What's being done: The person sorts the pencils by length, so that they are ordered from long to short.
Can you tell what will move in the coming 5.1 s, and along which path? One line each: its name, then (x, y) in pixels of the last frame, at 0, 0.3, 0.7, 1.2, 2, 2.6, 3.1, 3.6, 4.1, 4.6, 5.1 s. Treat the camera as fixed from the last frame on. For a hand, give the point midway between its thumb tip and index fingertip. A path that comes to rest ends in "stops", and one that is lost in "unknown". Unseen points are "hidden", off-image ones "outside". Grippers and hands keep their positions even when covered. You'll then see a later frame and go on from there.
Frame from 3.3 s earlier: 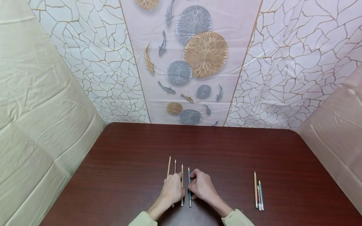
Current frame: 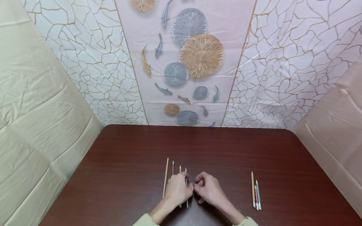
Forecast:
tan wooden pencil: (253, 189) (253, 189) (253, 189) (253, 189) (253, 189) (253, 189) (253, 189) (253, 189) (253, 189) (261, 187) (261, 187)
left hand: (193, 181) (197, 181) (203, 181) (213, 182) (223, 185) (232, 185) (240, 187) (250, 188) (256, 189) stops
right hand: (197, 183) (202, 183) (211, 182) (221, 182) (244, 182) (257, 185) (262, 186) (266, 189) (268, 190) stops

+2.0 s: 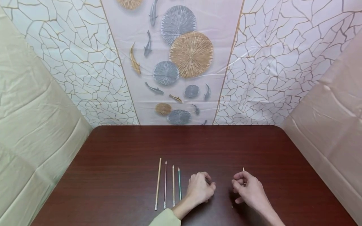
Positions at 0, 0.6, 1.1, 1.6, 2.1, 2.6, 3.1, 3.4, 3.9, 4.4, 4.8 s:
tan wooden pencil: (244, 169) (244, 169) (244, 169) (244, 169) (244, 169) (252, 184) stops
left hand: (216, 182) (224, 182) (232, 183) (242, 184) (247, 185) (249, 184) (249, 185) (249, 184) (248, 186) (246, 186) (246, 184)
right hand: (236, 179) (248, 181) (253, 181) (257, 184) (259, 185) (259, 186) (259, 187) (258, 187) (256, 188) stops

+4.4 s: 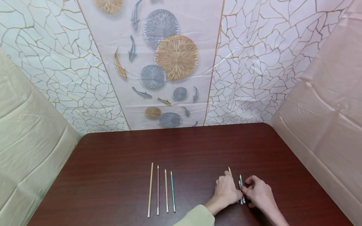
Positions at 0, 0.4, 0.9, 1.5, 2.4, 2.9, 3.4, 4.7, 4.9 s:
tan wooden pencil: (234, 183) (233, 184) (233, 184) (232, 182) (224, 181) (216, 180) (210, 181) (191, 186) (189, 186)
short teal pencil: (242, 188) (244, 189) (244, 190) (245, 190) (246, 190) (241, 188) (231, 186) (211, 187) (209, 188)
left hand: (238, 184) (238, 183) (237, 183) (236, 180) (228, 179) (220, 178) (214, 178) (194, 183) (193, 184)
right hand: (246, 185) (246, 186) (247, 186) (246, 186) (248, 186) (242, 182) (234, 182) (214, 183) (212, 184)

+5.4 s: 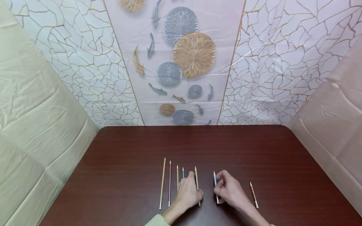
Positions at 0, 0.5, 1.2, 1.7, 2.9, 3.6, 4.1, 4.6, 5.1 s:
short teal pencil: (216, 187) (213, 188) (208, 188) (204, 190) (201, 190) stops
right hand: (220, 184) (217, 184) (212, 186) (209, 186) (205, 186) (204, 186) (204, 186) (207, 186) (215, 183)

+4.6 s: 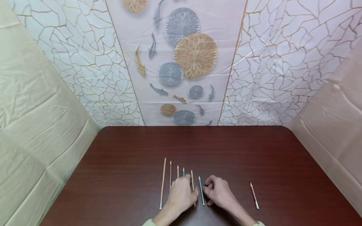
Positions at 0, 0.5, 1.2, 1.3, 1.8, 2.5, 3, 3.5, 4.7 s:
short red pencil: (254, 195) (254, 195) (254, 195) (254, 195) (254, 195) (253, 195) (250, 194) (240, 192) (214, 193)
left hand: (197, 184) (198, 182) (196, 179) (196, 179) (193, 179) (191, 177) stops
right hand: (207, 186) (216, 184) (249, 180) (252, 180) (256, 184) (254, 188) (253, 190) (243, 188) (218, 187)

